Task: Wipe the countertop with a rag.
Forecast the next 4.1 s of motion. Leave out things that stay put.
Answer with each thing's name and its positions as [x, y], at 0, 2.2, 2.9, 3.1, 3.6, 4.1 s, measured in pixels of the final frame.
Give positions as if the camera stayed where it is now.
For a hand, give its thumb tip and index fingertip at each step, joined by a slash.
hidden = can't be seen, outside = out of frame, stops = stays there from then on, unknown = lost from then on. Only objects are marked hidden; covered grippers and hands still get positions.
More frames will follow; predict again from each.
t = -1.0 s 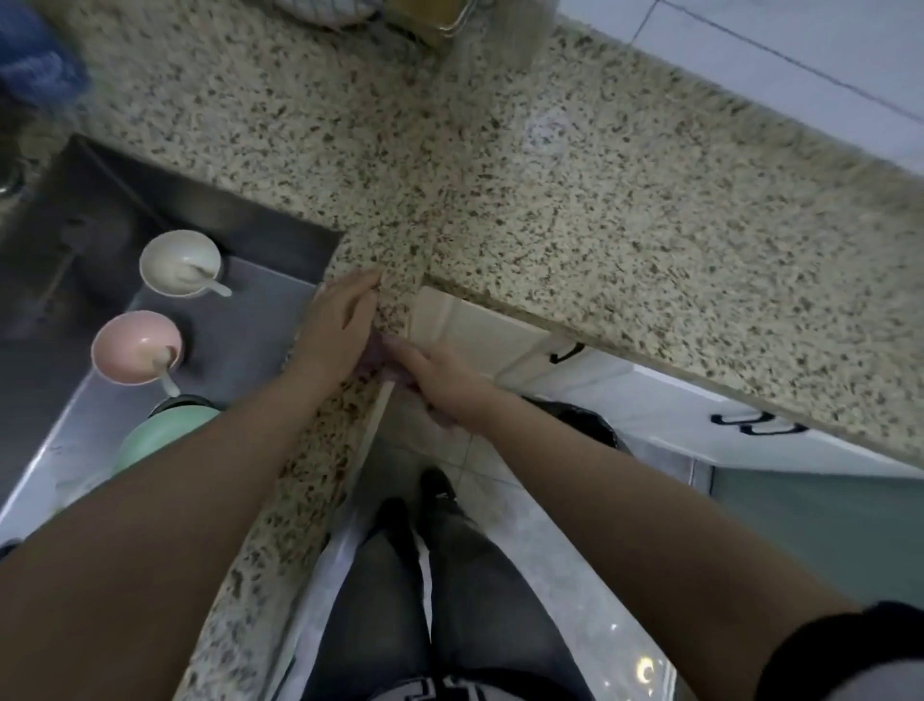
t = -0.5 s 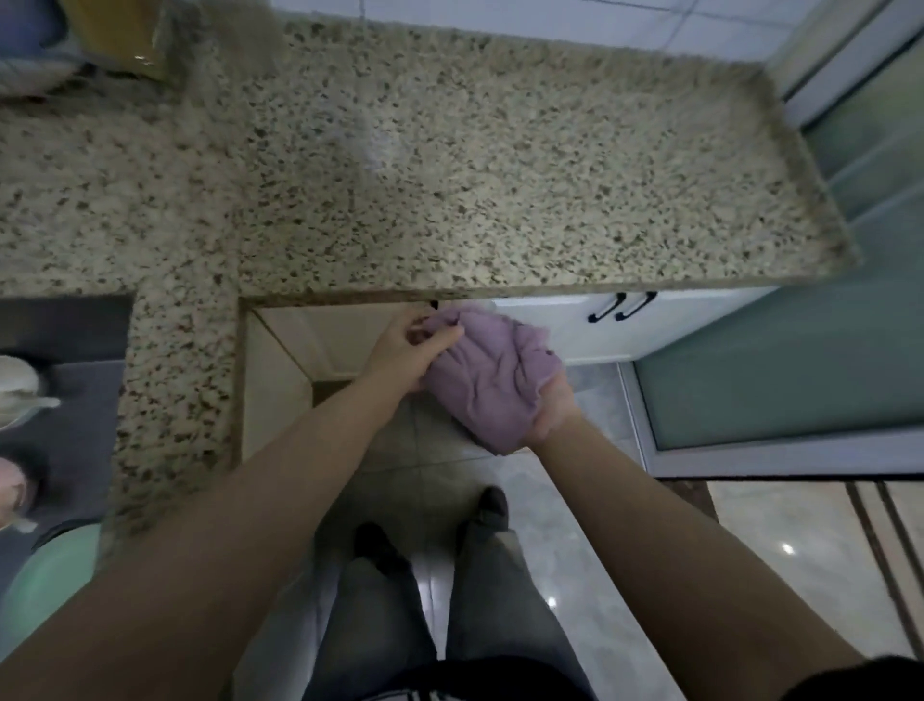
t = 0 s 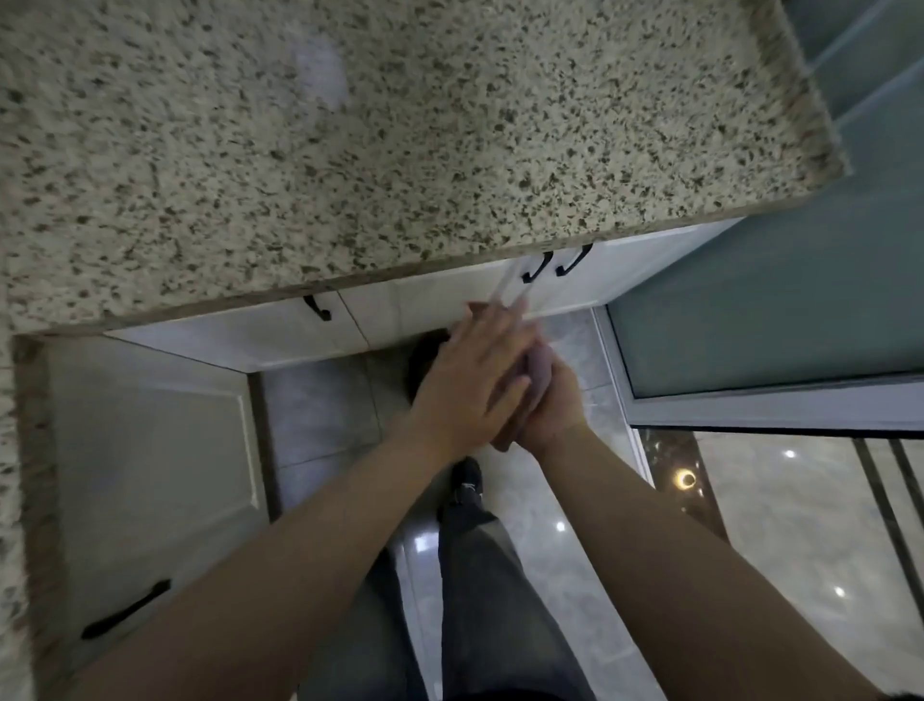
purple rag: [528, 384] [443, 339] [329, 313] [282, 330] [213, 258] [267, 202]
left hand: [519, 365]/[523, 318] [428, 313]/[441, 326] [242, 296]/[233, 275] [139, 272]/[167, 305] [38, 266]/[43, 205] [294, 249]/[179, 190]
right hand: [522, 338]/[482, 335] [471, 374]/[444, 339] [267, 259]/[242, 223] [219, 220]/[121, 168] [164, 140]/[149, 131] outside

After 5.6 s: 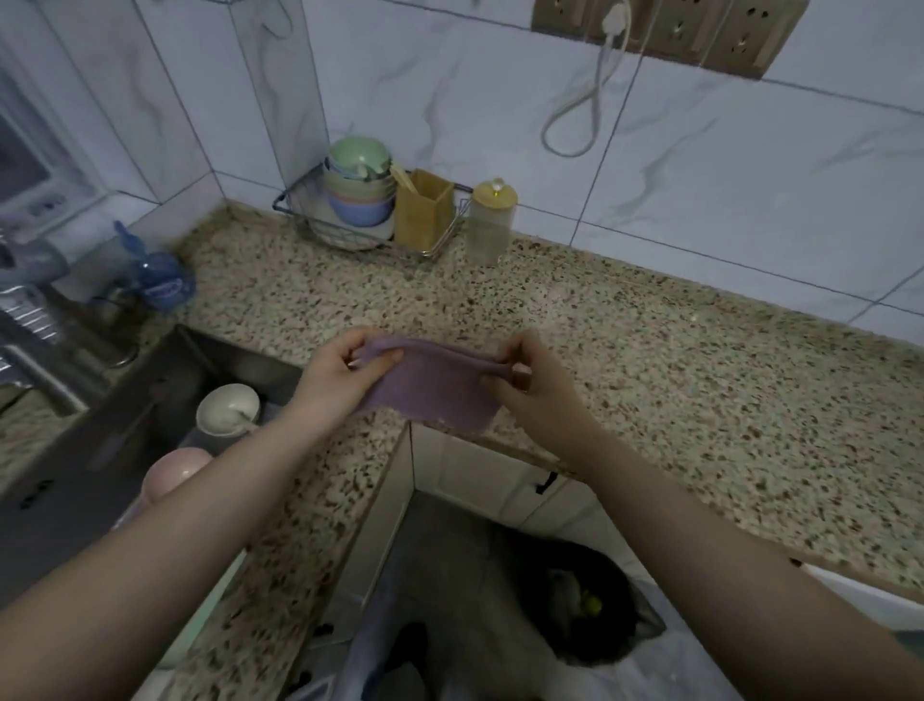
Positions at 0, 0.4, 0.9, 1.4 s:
purple rag: [432, 384] [343, 425] [363, 434] [349, 438]
left hand: [398, 354]/[402, 352] [319, 374]/[307, 342] [378, 475]/[378, 425] [410, 466]/[404, 420]
right hand: [495, 379]/[502, 370] [392, 405]/[411, 389] [394, 455]/[389, 450] [489, 470]/[490, 464]

